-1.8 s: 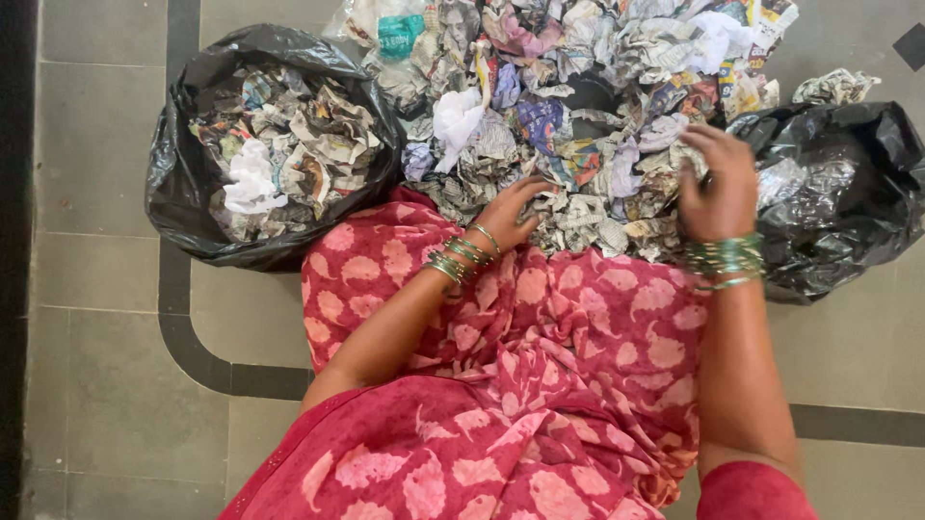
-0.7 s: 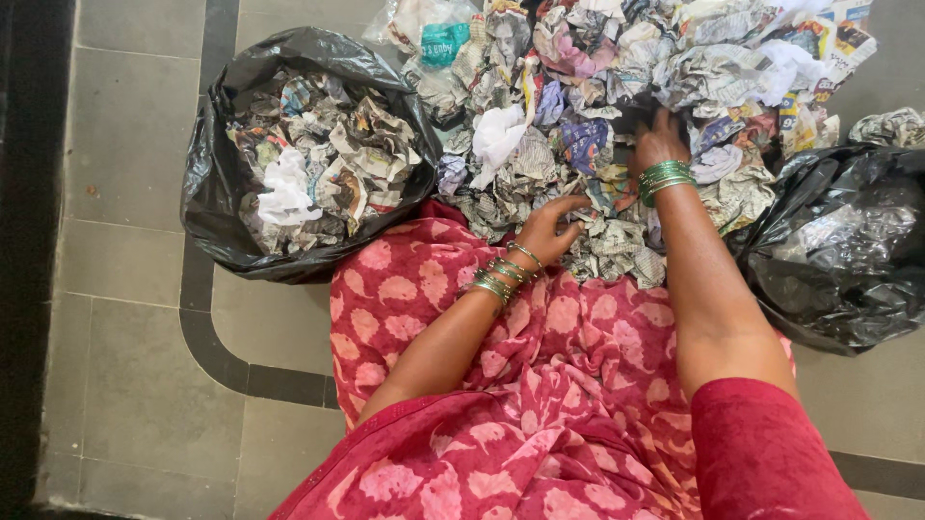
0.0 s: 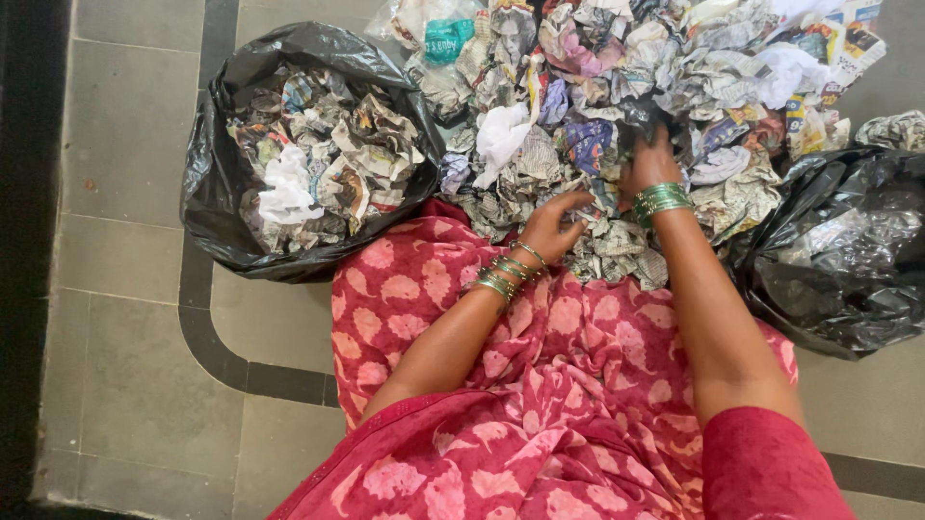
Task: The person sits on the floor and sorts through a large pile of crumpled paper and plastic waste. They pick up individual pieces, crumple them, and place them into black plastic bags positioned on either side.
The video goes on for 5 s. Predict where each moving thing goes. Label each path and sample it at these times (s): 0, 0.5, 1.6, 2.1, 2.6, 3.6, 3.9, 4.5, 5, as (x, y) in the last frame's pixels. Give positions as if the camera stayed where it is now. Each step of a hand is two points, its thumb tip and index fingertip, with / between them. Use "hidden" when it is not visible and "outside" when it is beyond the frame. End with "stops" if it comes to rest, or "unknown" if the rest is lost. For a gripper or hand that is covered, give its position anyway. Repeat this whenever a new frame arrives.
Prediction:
small clear plastic piece: (619, 162) (607, 198) (595, 210) (590, 207) (593, 217) (588, 217) (592, 214) (579, 220) (583, 225)
left hand: (583, 222)/(591, 196) (587, 212)/(583, 179) (577, 202)/(569, 188) (572, 209)/(578, 187) (575, 215)/(576, 198) (581, 210)/(588, 196) (580, 210)/(586, 200) (591, 223)/(583, 212) (583, 216)/(582, 208)
right hand: (628, 170)/(641, 136) (632, 233)/(630, 221) (614, 211)/(614, 206) (598, 216)/(607, 198) (592, 232)/(599, 198) (604, 217)/(606, 189) (597, 219)/(594, 198) (593, 223)/(590, 199) (590, 231)/(587, 196)

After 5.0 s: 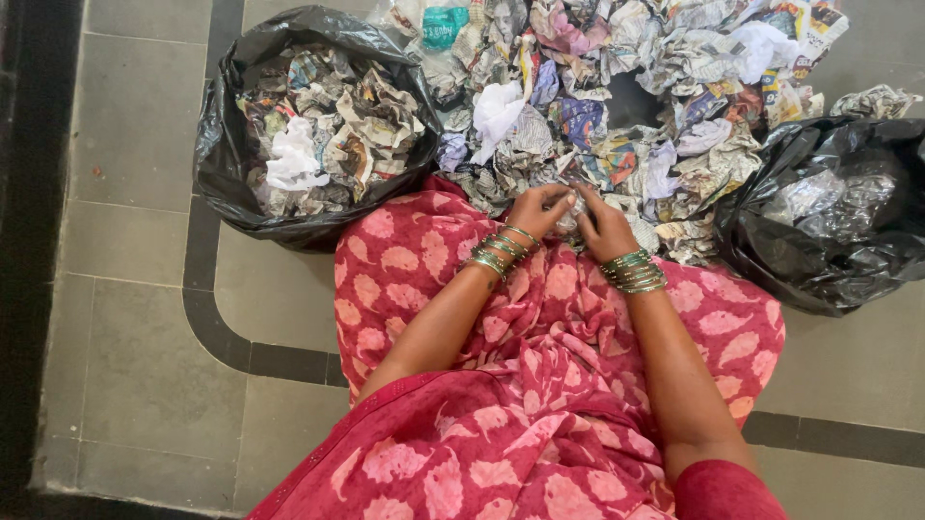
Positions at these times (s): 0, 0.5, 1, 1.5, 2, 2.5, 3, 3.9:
right hand: (579, 212)/(576, 177) (581, 208)/(591, 197) (579, 212)/(590, 197) (573, 223)/(575, 197) (581, 202)/(580, 186) (579, 215)/(577, 180) (566, 219)/(577, 175) (574, 205)/(575, 182)

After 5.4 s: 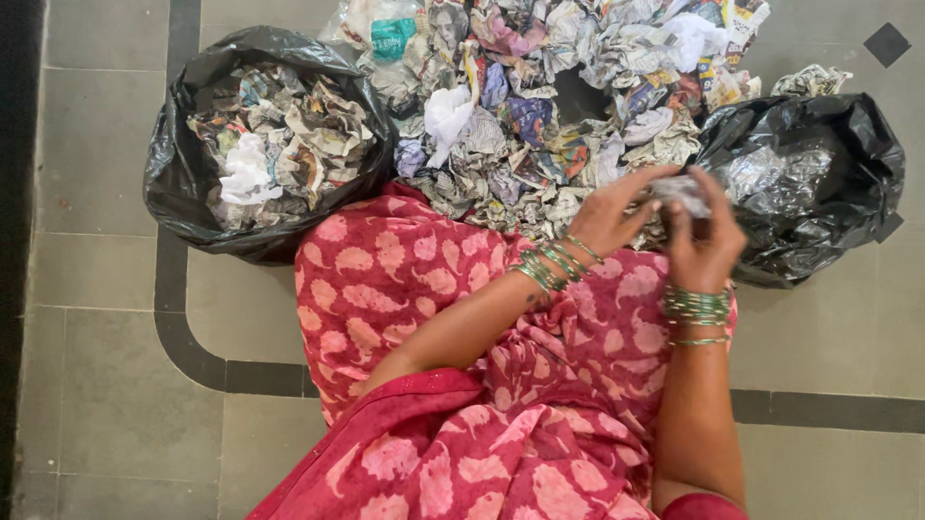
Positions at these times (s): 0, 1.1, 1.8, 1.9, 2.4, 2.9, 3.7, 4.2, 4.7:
small clear plastic piece: (679, 194) (741, 184) hidden hidden hidden hidden hidden hidden hidden
clear plastic bottle with white label: hidden hidden hidden hidden outside (565, 147) (551, 181) (525, 194) (528, 200)
left hand: (655, 207)/(670, 166) (628, 219)/(632, 170) (538, 190)/(537, 150) (540, 192)/(540, 152) (540, 189)/(540, 153) (541, 195)/(522, 134) (493, 192)/(495, 174) (495, 196)/(500, 182) (513, 211)/(504, 193)
right hand: (681, 199)/(698, 171) (740, 177)/(742, 151) outside outside outside (592, 188)/(614, 162) (622, 175)/(609, 174) (525, 214)/(529, 182) (541, 203)/(571, 172)

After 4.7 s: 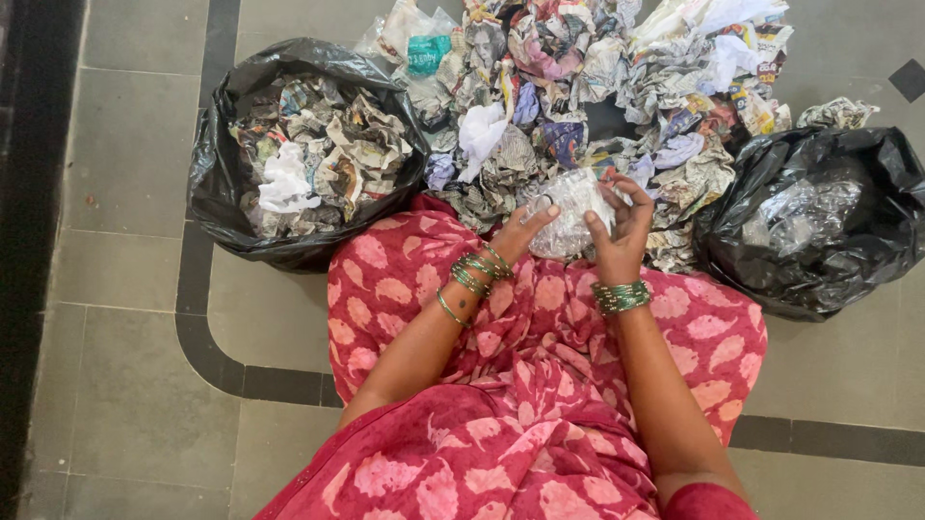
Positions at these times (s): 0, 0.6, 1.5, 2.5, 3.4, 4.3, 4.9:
clear plastic bottle with white label: (568, 211) (545, 209) (550, 243) (569, 232) (569, 238) (814, 233) (787, 217)
left hand: (549, 220)/(538, 203) (547, 210)/(539, 190) (535, 203)/(548, 201) (579, 247)/(575, 203) (573, 228)/(558, 214) (738, 260)/(739, 226) (740, 253)/(766, 188)
right hand: (588, 214)/(621, 185) (561, 210)/(574, 178) (550, 232)/(556, 217) (588, 202)/(592, 206) (577, 232)/(573, 211) (800, 248)/(883, 215) (765, 236)/(810, 214)

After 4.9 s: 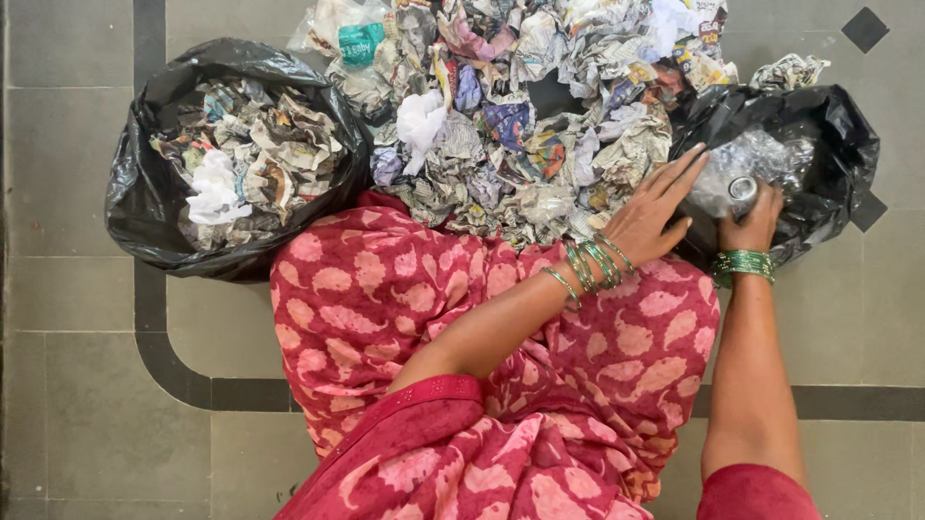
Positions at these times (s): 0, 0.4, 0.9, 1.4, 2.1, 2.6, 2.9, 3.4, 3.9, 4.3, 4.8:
crumpled clear plastic cup: (546, 205) (546, 205) (522, 194) (498, 184) (505, 168) (508, 169) (508, 176) (503, 187) (503, 182) (507, 194) (512, 190)
left hand: (685, 222)/(702, 153) (687, 237)/(703, 168) (569, 211)/(563, 161) (491, 168)/(492, 142) (500, 176)/(496, 149) (500, 183)/(493, 149) (503, 185)/(498, 154) (503, 182)/(507, 167) (495, 176)/(497, 160) (502, 194)/(510, 176) (508, 196)/(514, 169)
right hand: (720, 200)/(762, 173) (721, 206)/(761, 169) (695, 193)/(700, 168) (502, 205)/(520, 144) (511, 194)/(516, 167) (506, 194)/(540, 137) (506, 193)/(524, 144) (513, 194)/(505, 183) (533, 179)/(529, 169) (515, 196)/(512, 176) (513, 188)/(517, 168)

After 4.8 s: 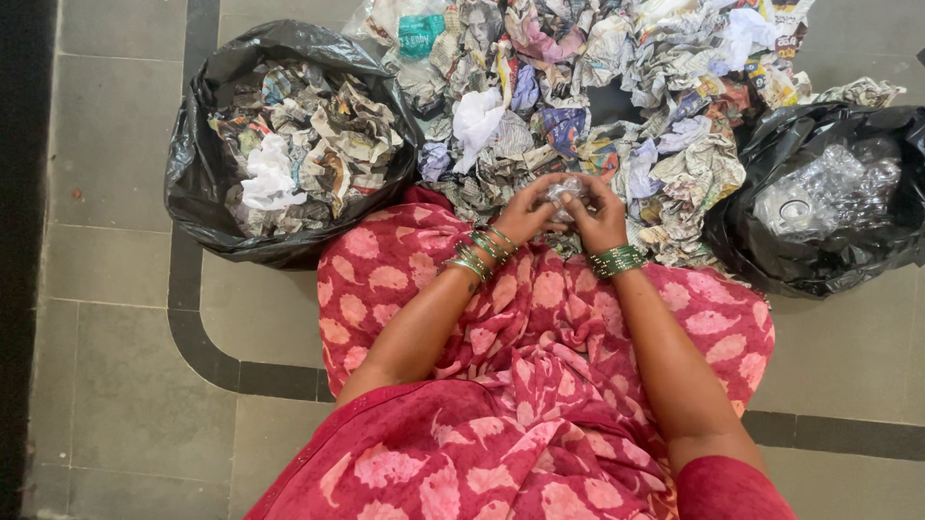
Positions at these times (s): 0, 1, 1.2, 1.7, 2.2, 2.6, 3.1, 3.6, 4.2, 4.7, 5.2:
crumpled clear plastic cup: (565, 199) (556, 202) (556, 204) (562, 205) (705, 218) (814, 181) stops
black bag of clear plastic waste: (821, 198) (821, 198) (821, 198) (821, 198) (821, 198) (821, 198) (830, 201) (849, 205) (828, 214) (811, 219) (811, 219)
crumpled cream newspaper: (698, 168) (698, 168) (698, 168) (698, 168) (698, 168) (698, 168) (698, 168) (698, 168) (698, 168) (690, 173) (640, 168)
left hand: (558, 205)/(566, 179) (554, 193)/(561, 181) (555, 191)/(560, 184) (550, 194)/(564, 184) (681, 206)/(690, 170) (747, 249)/(756, 199) (747, 238)/(747, 180) (740, 252)/(741, 190) (619, 233)/(626, 188) (506, 190)/(506, 168) (519, 199)/(521, 171)
right hand: (566, 198)/(571, 178) (559, 203)/(558, 182) (548, 218)/(556, 184) (556, 207)/(562, 183) (717, 215)/(732, 196) (853, 205)/(863, 194) (844, 254)/(902, 249) outside (852, 245)/(891, 211) (615, 212)/(639, 159) (614, 195)/(609, 169)

